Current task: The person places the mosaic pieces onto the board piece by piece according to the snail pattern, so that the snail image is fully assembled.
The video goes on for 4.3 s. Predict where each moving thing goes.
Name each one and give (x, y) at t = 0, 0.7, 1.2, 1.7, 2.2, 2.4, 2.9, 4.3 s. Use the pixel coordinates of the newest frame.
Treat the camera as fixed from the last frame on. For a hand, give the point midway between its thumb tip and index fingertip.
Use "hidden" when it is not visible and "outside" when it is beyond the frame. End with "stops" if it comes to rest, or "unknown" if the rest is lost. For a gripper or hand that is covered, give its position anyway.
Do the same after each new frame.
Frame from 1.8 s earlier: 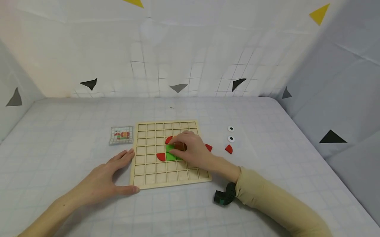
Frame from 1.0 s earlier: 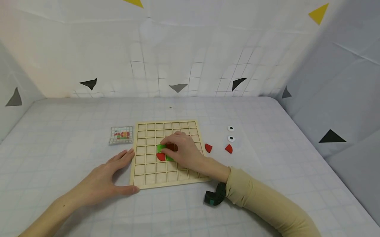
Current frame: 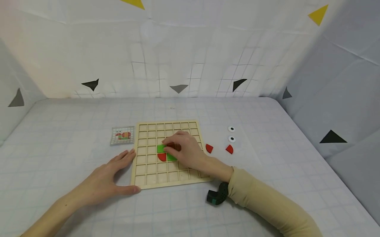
red quarter-circle mosaic tile: (209, 149) (208, 148) (209, 145) (209, 145) (209, 145) (208, 145) (205, 140) (161, 140)
right hand: (168, 148) (213, 145) (214, 146) (214, 146) (213, 147) (212, 147) (208, 143) (162, 141)

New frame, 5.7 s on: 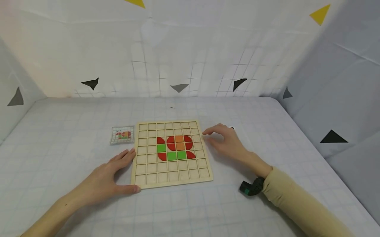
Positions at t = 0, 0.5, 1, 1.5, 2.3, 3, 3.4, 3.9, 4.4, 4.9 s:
red quarter-circle mosaic tile: (230, 149) (230, 149) (220, 151) (214, 149) (209, 147) (206, 141) (179, 141) (158, 142) (153, 140) (152, 141)
right hand: (210, 136) (233, 143) (225, 148) (219, 145) (213, 147) (211, 142) (183, 141) (161, 141) (157, 139) (157, 141)

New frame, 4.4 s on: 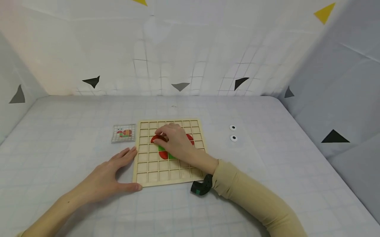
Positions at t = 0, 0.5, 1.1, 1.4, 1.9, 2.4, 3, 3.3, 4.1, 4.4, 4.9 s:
round white eye tile: (234, 138) (234, 138) (234, 138) (234, 138) (234, 138) (234, 137) (231, 137) (217, 137) (185, 139) (180, 141) (172, 135)
right hand: (158, 138) (158, 139) (169, 134) (199, 131) (234, 136) (238, 138) (236, 137) (222, 137) (188, 141) (182, 142) (175, 136)

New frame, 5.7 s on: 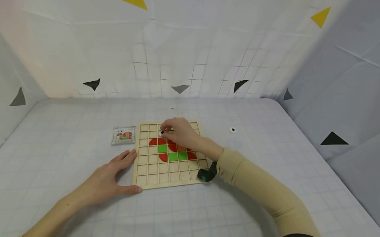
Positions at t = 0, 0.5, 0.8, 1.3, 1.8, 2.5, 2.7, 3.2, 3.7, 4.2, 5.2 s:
round white eye tile: (233, 130) (233, 130) (233, 130) (233, 130) (233, 130) (233, 130) (233, 130) (232, 130) (232, 130) (230, 129) (165, 132)
right hand: (165, 134) (164, 134) (165, 133) (172, 131) (204, 131) (236, 129) (237, 129) (236, 130) (237, 130) (234, 129) (168, 131)

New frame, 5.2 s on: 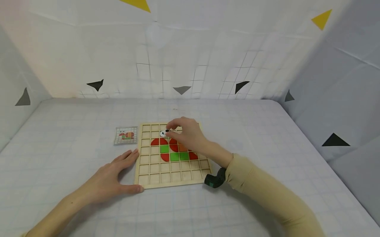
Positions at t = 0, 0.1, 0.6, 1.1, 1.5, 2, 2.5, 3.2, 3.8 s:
round white eye tile: (167, 132) (163, 132) (155, 133) stops
right hand: (170, 131) (166, 132) (158, 134) (157, 133) (169, 131) (209, 132) (243, 137) (248, 138) (247, 133)

